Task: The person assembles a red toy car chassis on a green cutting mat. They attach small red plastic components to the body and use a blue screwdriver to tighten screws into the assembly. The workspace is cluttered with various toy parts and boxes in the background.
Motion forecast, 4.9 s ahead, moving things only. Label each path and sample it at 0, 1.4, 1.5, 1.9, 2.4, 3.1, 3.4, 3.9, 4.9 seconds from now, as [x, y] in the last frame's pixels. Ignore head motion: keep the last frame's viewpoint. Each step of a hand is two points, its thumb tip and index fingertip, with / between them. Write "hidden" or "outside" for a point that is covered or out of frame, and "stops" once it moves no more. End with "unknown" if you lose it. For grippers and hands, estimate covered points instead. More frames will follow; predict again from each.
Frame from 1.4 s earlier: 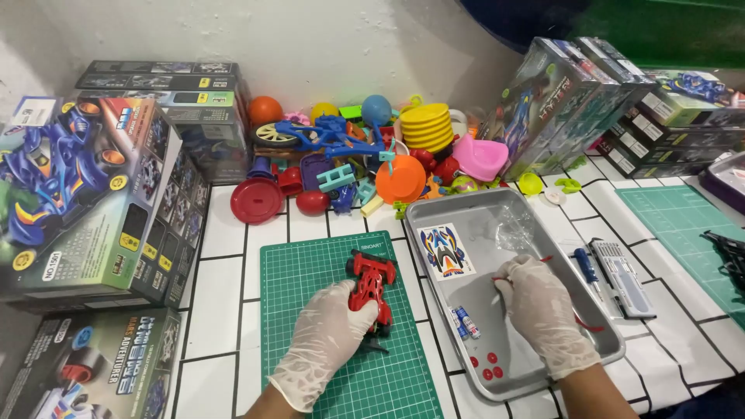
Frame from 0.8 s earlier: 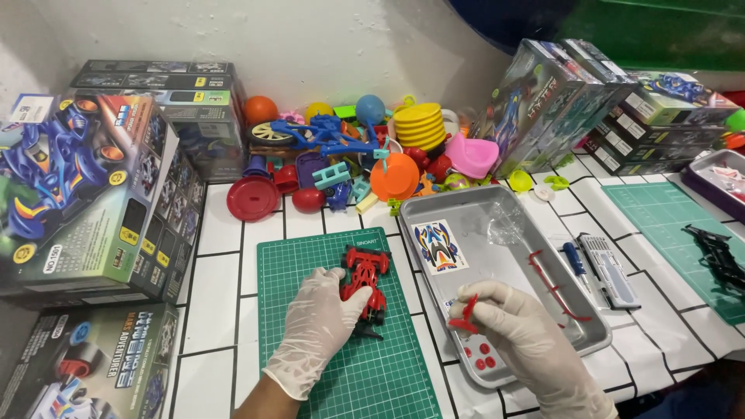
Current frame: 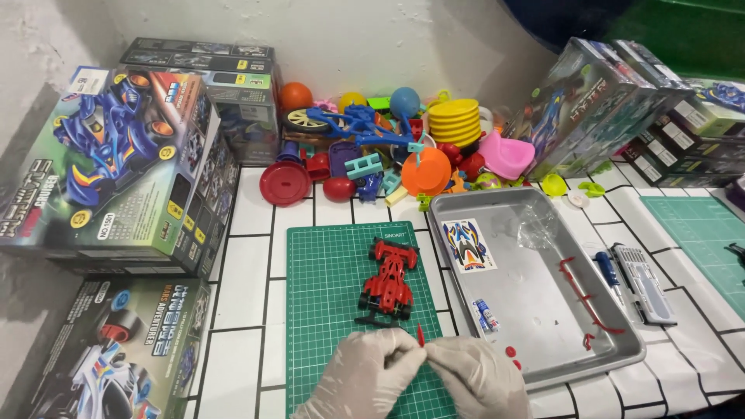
red toy car: [389, 283] [384, 276] [385, 276] [384, 276] [385, 276] [389, 282] [388, 281] [398, 263] [417, 269]
red spoiler piece: [420, 338] [382, 308] [382, 308] [383, 309] [382, 310] [386, 313] [384, 315] [397, 312] [425, 328]
left hand: [422, 352]/[413, 371] [380, 315]/[393, 279] [379, 315]/[391, 279] [375, 310]/[392, 280] [375, 308]/[393, 282] [372, 313]/[391, 279] [373, 313]/[390, 281] [382, 298]/[393, 268] [407, 308]/[420, 282]
right hand: [432, 361]/[428, 347] [390, 321]/[389, 308] [391, 320]/[390, 307] [391, 318]/[389, 307] [395, 315]/[392, 311] [408, 300]/[416, 287] [399, 298]/[408, 289] [399, 291]/[417, 251] [427, 301]/[421, 265]

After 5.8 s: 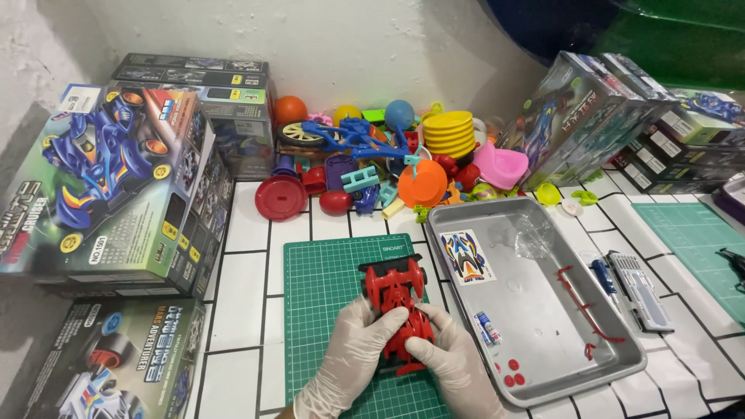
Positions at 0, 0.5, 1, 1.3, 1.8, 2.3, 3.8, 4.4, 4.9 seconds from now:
red toy car: [398, 312] [381, 303] [383, 315] [379, 320] [387, 317] [418, 339] [421, 348] [415, 344] [429, 375]
red spoiler piece: [410, 369] [394, 355] [388, 357] [386, 356] [390, 369] [408, 396] [405, 412] [397, 406] outside
small red roller: [513, 364] [513, 364] [513, 364] [513, 364] [512, 360] [494, 335] [471, 311] [457, 311] [480, 364]
small red roller: [497, 367] [497, 367] [497, 367] [497, 367] [497, 367] [497, 367] [497, 367] [494, 365] [503, 350]
left hand: [406, 309]/[413, 290] [389, 296]/[389, 283] [390, 304]/[341, 260] [386, 305]/[340, 259] [396, 308]/[368, 276] [428, 341]/[435, 333] [431, 349]/[442, 341] [425, 344]/[424, 317] [437, 382]/[423, 371]
right hand: [408, 340]/[404, 305] [432, 360]/[436, 318] [591, 353]/[588, 335] [597, 347]/[593, 337] [514, 364]/[518, 362] [495, 340]/[497, 332] [484, 325]/[483, 286] [499, 371]/[489, 356] [503, 358]/[498, 344]

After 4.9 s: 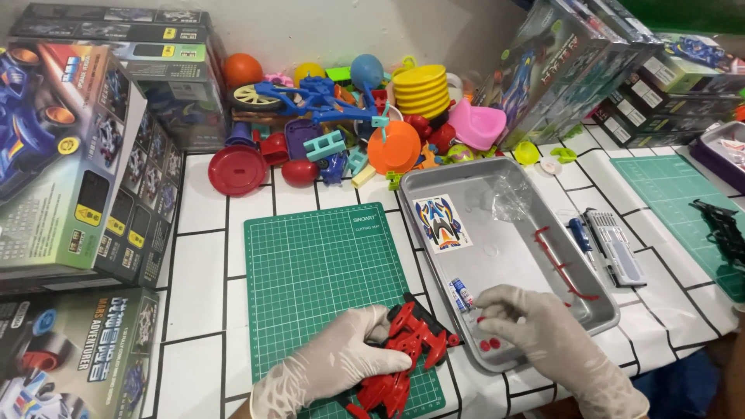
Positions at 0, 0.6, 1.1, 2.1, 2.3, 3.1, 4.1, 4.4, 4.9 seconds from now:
red toy car: [402, 353] [400, 366] [399, 367] [393, 370] [392, 365] [396, 370] [391, 371] [391, 366] [398, 359]
red spoiler piece: [357, 411] [355, 417] outside outside [346, 416] hidden hidden hidden hidden
small red roller: [453, 340] [450, 356] [448, 354] [443, 365] [442, 357] [447, 375] [440, 370] [438, 364] [440, 355]
small red roller: [480, 319] [412, 309] [409, 305] [414, 321] [413, 315] [419, 324] [416, 326] [416, 318] [417, 316]
left hand: [410, 359]/[396, 349] [412, 375]/[386, 355] [412, 374]/[385, 354] [403, 379]/[384, 365] [401, 373]/[382, 359] [403, 392]/[370, 362] [396, 391]/[387, 367] [397, 383]/[390, 360] [400, 380]/[386, 354]
right hand: [480, 327]/[475, 313] [412, 301]/[411, 310] [410, 299]/[414, 309] [430, 321]/[412, 310] [429, 315]/[407, 305] [425, 329]/[420, 317] [421, 329]/[413, 325] [418, 322]/[419, 322] [421, 317]/[416, 319]

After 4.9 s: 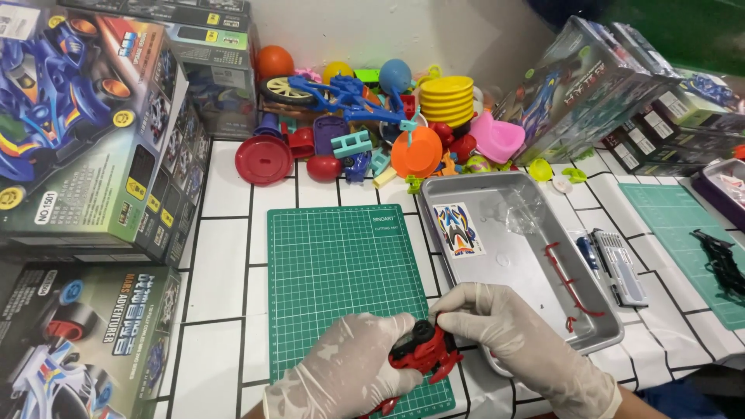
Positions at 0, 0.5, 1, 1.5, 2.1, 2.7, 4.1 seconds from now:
red toy car: [416, 358] [445, 401] outside outside [405, 348] [357, 327] [380, 317]
red spoiler piece: hidden hidden hidden hidden outside [395, 372] [444, 360]
small red roller: [458, 357] hidden hidden hidden [443, 288] [357, 253] [346, 248]
small red roller: [436, 318] [474, 360] [501, 390] [518, 394] [374, 274] [297, 291] [296, 323]
small red roller: hidden hidden hidden hidden [513, 357] [510, 353] [469, 325]
left hand: [418, 378]/[403, 353] outside/[434, 391] outside outside [421, 340]/[401, 300] [360, 314]/[345, 292] [390, 321]/[362, 283]
right hand: [440, 320]/[434, 321] [474, 364]/[467, 363] [505, 407]/[485, 362] [534, 401]/[508, 383] [519, 310]/[505, 306] [511, 358]/[516, 357] [473, 326]/[473, 326]

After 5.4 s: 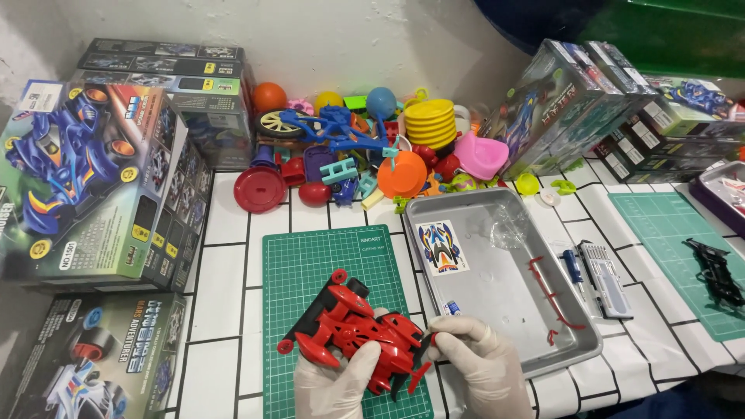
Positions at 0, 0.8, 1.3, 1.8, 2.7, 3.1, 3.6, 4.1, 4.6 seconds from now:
red toy car: [362, 336] [363, 317] [367, 316] [367, 313] [362, 306] [362, 306] [362, 308] [370, 317] [369, 335]
red spoiler piece: [418, 377] [403, 379] [402, 380] [408, 371] [406, 359] [406, 361] [405, 364] [415, 374] [422, 392]
small red roller: [339, 276] [364, 243] [371, 239] [367, 234] [357, 228] [359, 228] [360, 228] [372, 240] [385, 277]
small red roller: [285, 346] [298, 281] [303, 274] [300, 273] [293, 273] [293, 273] [294, 273] [296, 290] [289, 329]
small red roller: [433, 338] [433, 364] [437, 374] [440, 356] [447, 343] [440, 346] [437, 346] [444, 345] [450, 348]
left hand: [377, 341]/[355, 303] [369, 314]/[360, 291] [371, 309]/[368, 280] [374, 305]/[367, 280] [369, 300]/[358, 272] [369, 302]/[357, 272] [369, 300]/[361, 271] [384, 320]/[371, 273] [395, 352]/[384, 299]
right hand: [438, 338]/[433, 326] [437, 360]/[423, 355] [443, 379]/[427, 362] [444, 367]/[439, 352] [450, 355]/[452, 331] [441, 357]/[439, 333] [439, 358]/[438, 335] [444, 351]/[434, 336] [447, 352]/[443, 351]

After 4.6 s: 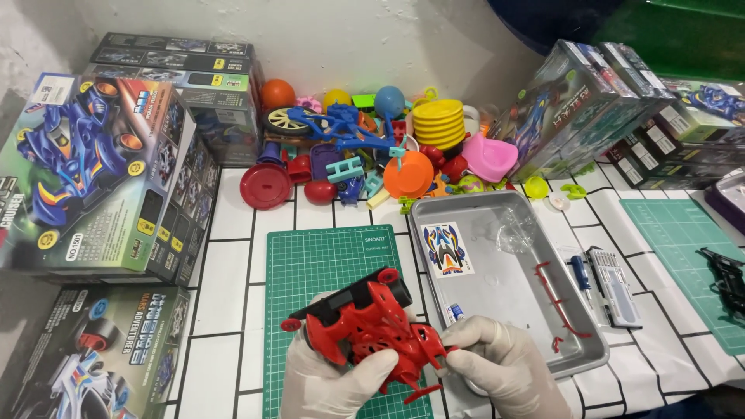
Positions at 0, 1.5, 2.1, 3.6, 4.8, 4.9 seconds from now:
red toy car: [370, 334] [360, 325] [366, 315] [372, 335] [359, 316] [360, 318]
red spoiler piece: [421, 393] [416, 392] [424, 367] [439, 366] [413, 326] [416, 327]
small red roller: [388, 276] [346, 243] [348, 245] [336, 272] [320, 266] [319, 269]
small red roller: [290, 325] [274, 304] [292, 305] [299, 346] [294, 330] [294, 335]
small red roller: [452, 350] [454, 360] [452, 337] [456, 326] [429, 300] [430, 299]
left hand: [396, 352]/[387, 299] [369, 330]/[351, 283] [377, 321]/[357, 280] [390, 340]/[388, 304] [360, 311]/[363, 291] [364, 313]/[369, 295]
right hand: [449, 354]/[445, 353] [436, 376]/[454, 344] [469, 352]/[461, 315] [452, 328]/[443, 331] [476, 362]/[482, 359] [466, 372]/[471, 367]

